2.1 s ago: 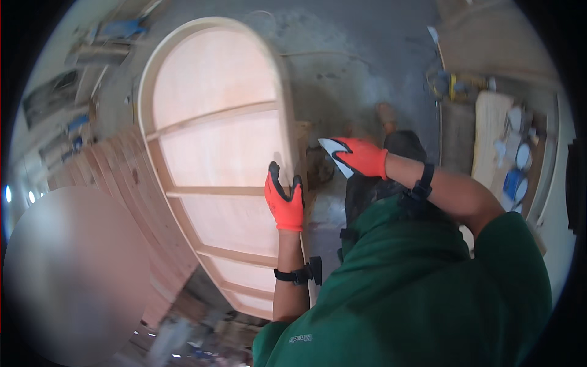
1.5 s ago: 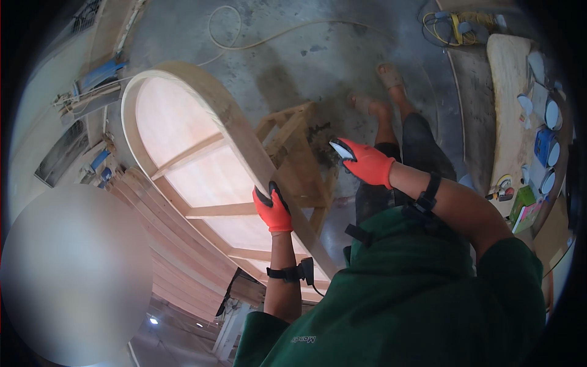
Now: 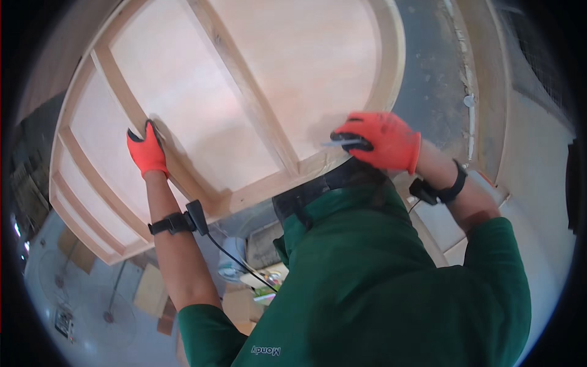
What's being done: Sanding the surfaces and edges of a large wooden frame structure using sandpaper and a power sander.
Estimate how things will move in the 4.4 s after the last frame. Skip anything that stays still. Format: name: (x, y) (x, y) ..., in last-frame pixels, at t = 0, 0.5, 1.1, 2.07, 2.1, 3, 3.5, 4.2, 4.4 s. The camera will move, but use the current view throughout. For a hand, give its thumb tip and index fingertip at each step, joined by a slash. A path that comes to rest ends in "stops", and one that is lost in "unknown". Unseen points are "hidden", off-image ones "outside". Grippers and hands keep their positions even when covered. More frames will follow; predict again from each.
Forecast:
folded light blue sandpaper: (341, 143) (306, 166) (310, 174) (304, 168) (303, 169) (310, 163) (303, 165) (339, 144) (316, 150)
right hand: (355, 151)/(342, 135) (318, 163)/(306, 161) (321, 167)/(305, 171) (318, 161)/(306, 163) (319, 161)/(307, 163) (321, 158)/(308, 161) (317, 161)/(304, 165) (353, 139)/(344, 137) (321, 151)/(323, 143)

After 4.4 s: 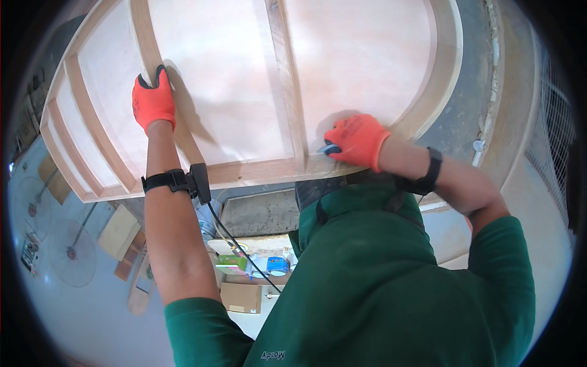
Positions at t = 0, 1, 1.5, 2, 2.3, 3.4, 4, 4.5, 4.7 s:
folded light blue sandpaper: (327, 149) (310, 131) (307, 142) (322, 136) (330, 143) (310, 146) (337, 139) (329, 52) outside
left hand: (161, 70)/(154, 77) (160, 64)/(147, 70) (162, 61)/(144, 68) (164, 64)/(155, 72) (162, 65)/(153, 72) (161, 70)/(155, 78) (159, 71)/(150, 78) stops
right hand: (333, 152)/(337, 144) (313, 140)/(314, 128) (314, 142)/(315, 130) (326, 141)/(327, 131) (340, 140)/(340, 132) (328, 156)/(315, 155) (358, 152)/(347, 147) (331, 43)/(323, 29) outside

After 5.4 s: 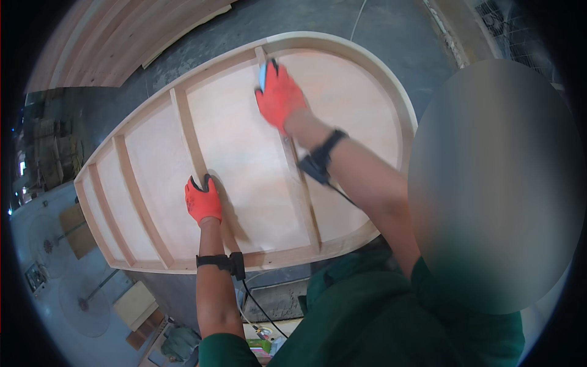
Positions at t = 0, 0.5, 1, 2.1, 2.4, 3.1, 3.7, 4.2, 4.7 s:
folded light blue sandpaper: (264, 75) (306, 173) (364, 67) (257, 34) (257, 36) (260, 36) (256, 37) stops
left hand: (209, 179)/(194, 178) (209, 175)/(193, 174) (206, 180)/(191, 184) (257, 243)/(250, 264) (260, 252)/(254, 271) (261, 246)/(255, 262) (260, 247)/(254, 264) (259, 243)/(251, 261) (259, 247)/(253, 265)
right hand: (261, 92)/(275, 66) (310, 192)/(304, 162) (378, 64)/(349, 63) (264, 27)/(260, 32) (270, 35)/(265, 28) (267, 33)/(264, 32) (268, 26)/(262, 30) (262, 37)/(253, 37) (260, 28)/(256, 33)

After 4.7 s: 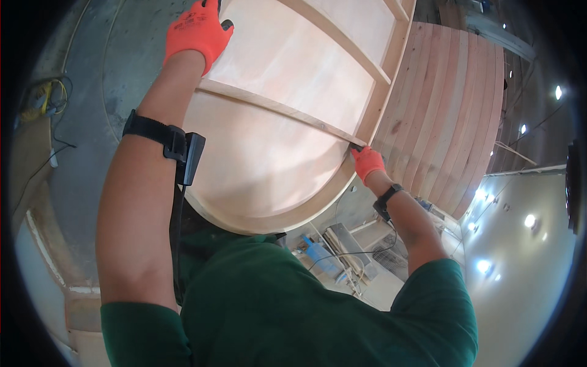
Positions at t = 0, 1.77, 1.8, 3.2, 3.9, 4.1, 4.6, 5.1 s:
folded light blue sandpaper: (356, 148) (338, 163) (339, 162) (339, 150) (335, 145) (337, 152) (341, 145) (334, 159)
left hand: (226, 22)/outside (215, 23)/outside (213, 22)/outside (216, 23)/outside (218, 23)/outside (216, 25)/outside (223, 24)/outside (224, 26)/outside
right hand: (360, 158)/(355, 150) (339, 175)/(340, 160) (337, 175)/(340, 160) (337, 158)/(342, 149) (333, 158)/(343, 145) (340, 161)/(346, 148) (340, 155)/(348, 148) (334, 167)/(342, 160)

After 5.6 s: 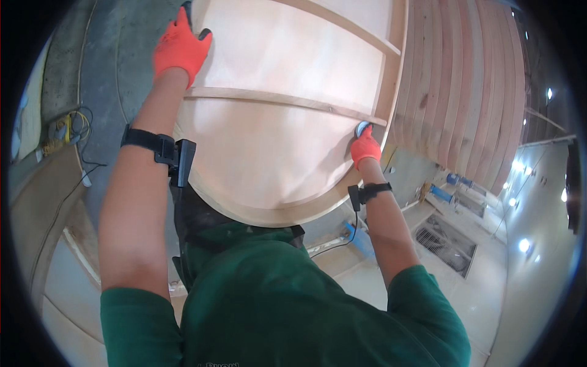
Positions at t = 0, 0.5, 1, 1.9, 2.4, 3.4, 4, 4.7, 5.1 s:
folded light blue sandpaper: (361, 128) (357, 135) (352, 135) (353, 134) (359, 130) (376, 130) (374, 128) (372, 136) (372, 144)
right hand: (361, 143)/(371, 129) (354, 143)/(366, 132) (352, 146)/(361, 134) (352, 144)/(363, 131) (354, 143)/(366, 131) (381, 142)/(376, 132) (378, 140)/(374, 130) (378, 147)/(374, 136) (380, 150)/(377, 143)

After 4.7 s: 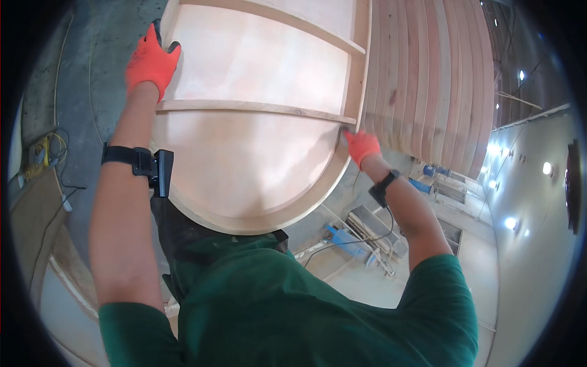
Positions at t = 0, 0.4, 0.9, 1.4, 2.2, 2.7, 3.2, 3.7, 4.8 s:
folded light blue sandpaper: (346, 133) (347, 141) (367, 138) (353, 118) (363, 51) (360, 82) (292, 124) (173, 107) outside
left hand: (175, 44)/(151, 26) (180, 41)/(155, 22) (172, 44)/(150, 26) (162, 46)/(142, 27) (158, 51)/(140, 31) (161, 49)/(141, 39) (171, 56)/(159, 61) (170, 71)/(170, 74) outside
right hand: (353, 143)/(348, 133) (355, 146)/(352, 140) (364, 144)/(370, 133) (351, 126)/(358, 121) (361, 56)/(369, 53) (360, 88)/(367, 81) (291, 135)/(297, 122) (168, 126)/(181, 111) (173, 5)/(187, 0)

